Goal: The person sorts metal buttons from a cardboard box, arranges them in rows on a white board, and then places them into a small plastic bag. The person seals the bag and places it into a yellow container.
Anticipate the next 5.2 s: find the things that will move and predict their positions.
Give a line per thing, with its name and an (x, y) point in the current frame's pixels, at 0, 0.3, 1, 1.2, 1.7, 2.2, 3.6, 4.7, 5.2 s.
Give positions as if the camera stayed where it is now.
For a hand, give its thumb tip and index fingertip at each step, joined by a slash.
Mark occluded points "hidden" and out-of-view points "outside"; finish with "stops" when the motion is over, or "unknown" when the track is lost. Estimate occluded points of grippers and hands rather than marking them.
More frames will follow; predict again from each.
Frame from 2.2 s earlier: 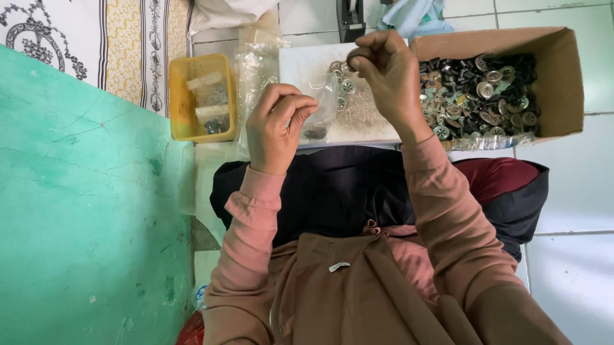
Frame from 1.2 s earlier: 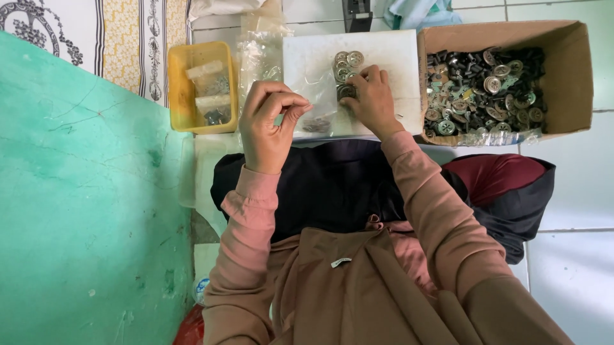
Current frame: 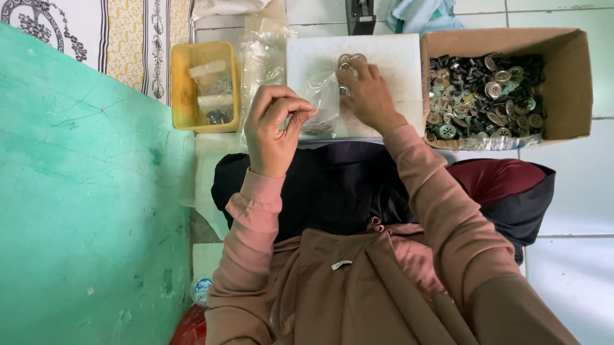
small clear plastic bag: (321, 107) (322, 107) (327, 107) (324, 108) (329, 109) (321, 107) (361, 101) (359, 103) (357, 115)
small stack of metal buttons: (344, 91) (356, 99) (365, 108) (376, 113) (370, 78) hidden hidden hidden hidden
small stack of metal buttons: (346, 61) (346, 61) (346, 61) (346, 61) (346, 61) (346, 61) (400, 51) hidden hidden
round metal button: (355, 76) (355, 76) (355, 76) (355, 76) (355, 76) (355, 76) (355, 76) (379, 104) (353, 97)
left hand: (315, 102)/(310, 107) (317, 100)/(314, 104) (319, 102)/(317, 107) (316, 102)/(313, 108) (324, 105)/(321, 111) (316, 104)/(311, 108) (358, 97)/(354, 100) (353, 102)/(351, 106) (352, 104)/(351, 108)
right hand: (341, 97)/(339, 71) (352, 104)/(352, 92) (373, 114)/(363, 104) (382, 120)/(372, 106) (360, 82)/(372, 67) (343, 42)/(333, 30) (395, 56)/(400, 40) (377, 114)/(378, 103) (352, 79)/(353, 72)

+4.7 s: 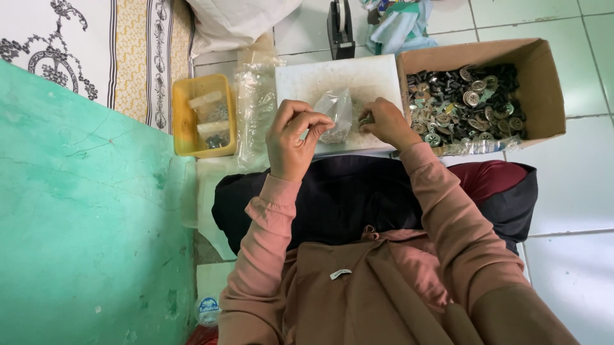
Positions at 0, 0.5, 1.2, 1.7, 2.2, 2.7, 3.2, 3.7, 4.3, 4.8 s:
small clear plastic bag: (335, 116) (334, 126) (336, 109) (347, 117) (350, 119) (356, 104) (344, 107) (345, 108) (355, 109) (353, 113)
round metal button: (365, 119) (331, 112) hidden hidden hidden hidden hidden hidden hidden hidden
left hand: (330, 115)/(328, 119) (328, 117)/(329, 121) (315, 148)/(318, 132) (326, 145)/(325, 139) (334, 151)/(317, 124) (363, 160)/(355, 130) (365, 150)/(359, 122) (340, 128)/(336, 107) (350, 118)/(353, 96) (340, 107)/(342, 90)
right hand: (363, 128)/(363, 118) (328, 96)/(327, 89) (358, 77)/(350, 80) (384, 73)/(366, 77) (360, 99)/(368, 87) (373, 90)/(397, 58) (363, 117)/(356, 103) (354, 144)/(356, 112) (348, 81)/(354, 56) (351, 73)/(355, 69)

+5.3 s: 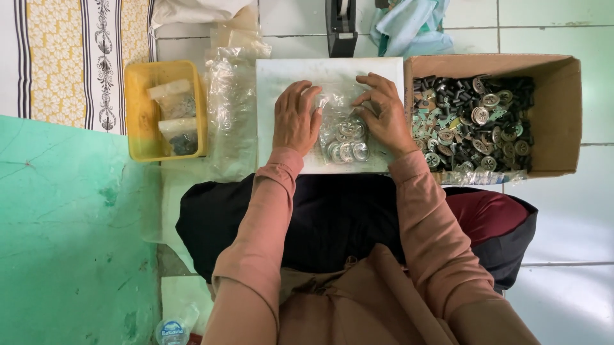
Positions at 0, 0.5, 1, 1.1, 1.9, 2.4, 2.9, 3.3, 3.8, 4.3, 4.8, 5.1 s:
small clear plastic bag: (342, 129) (342, 129) (342, 128) (343, 128) (343, 129) (340, 130) (341, 131) (344, 132) (344, 129) (344, 124) (349, 122) (348, 118)
left hand: (319, 109)/(319, 89) (319, 110)/(326, 104) (326, 112)/(323, 112) (327, 114)/(325, 106) (321, 102)/(323, 102) (329, 113)/(323, 94) (329, 108)/(328, 104) (332, 116)/(326, 111) (336, 109)/(336, 104) (326, 109)/(336, 109) (331, 115)/(338, 112) (331, 115)/(340, 108)
right hand: (354, 107)/(354, 104) (357, 111)/(355, 107) (352, 98)/(360, 78) (343, 106)/(352, 88) (353, 98)/(351, 95) (345, 110)/(350, 96) (355, 104)/(356, 95) (352, 113)/(356, 102) (365, 109)/(364, 101) (363, 108)/(360, 105) (369, 50)/(372, 43) (349, 19)/(356, 24)

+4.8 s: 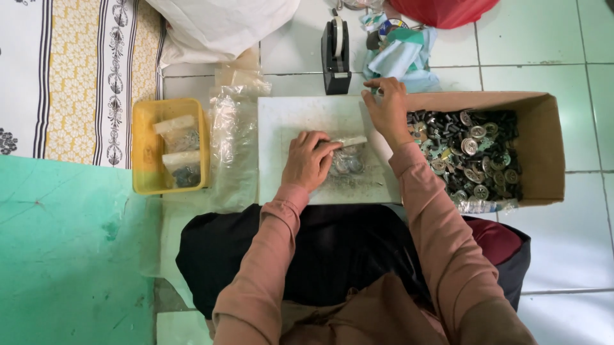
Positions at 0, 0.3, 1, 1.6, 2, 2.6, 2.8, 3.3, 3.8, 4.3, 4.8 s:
small clear plastic bag: (347, 157) (345, 152) (341, 157) (341, 154) (341, 159) (342, 161) (337, 164) (304, 188) (242, 208) (184, 196) (176, 163)
left hand: (330, 150)/(337, 148) (331, 150)/(338, 144) (330, 152)/(335, 146) (329, 151)/(335, 145) (329, 151)/(334, 148) (328, 154)/(332, 151) (326, 160)/(329, 153) (339, 202)/(305, 174) (257, 193)/(250, 179) (201, 187)/(169, 173) (184, 160)/(176, 147)
right hand: (364, 90)/(366, 84) (345, 62)/(351, 65) (342, 85)/(359, 69) (351, 107)/(350, 104) (346, 143)/(345, 139) (345, 145)/(351, 136) (341, 150)/(350, 142) (303, 183)/(312, 168) (241, 188)/(245, 171) (211, 198)/(213, 161) (193, 163)/(185, 156)

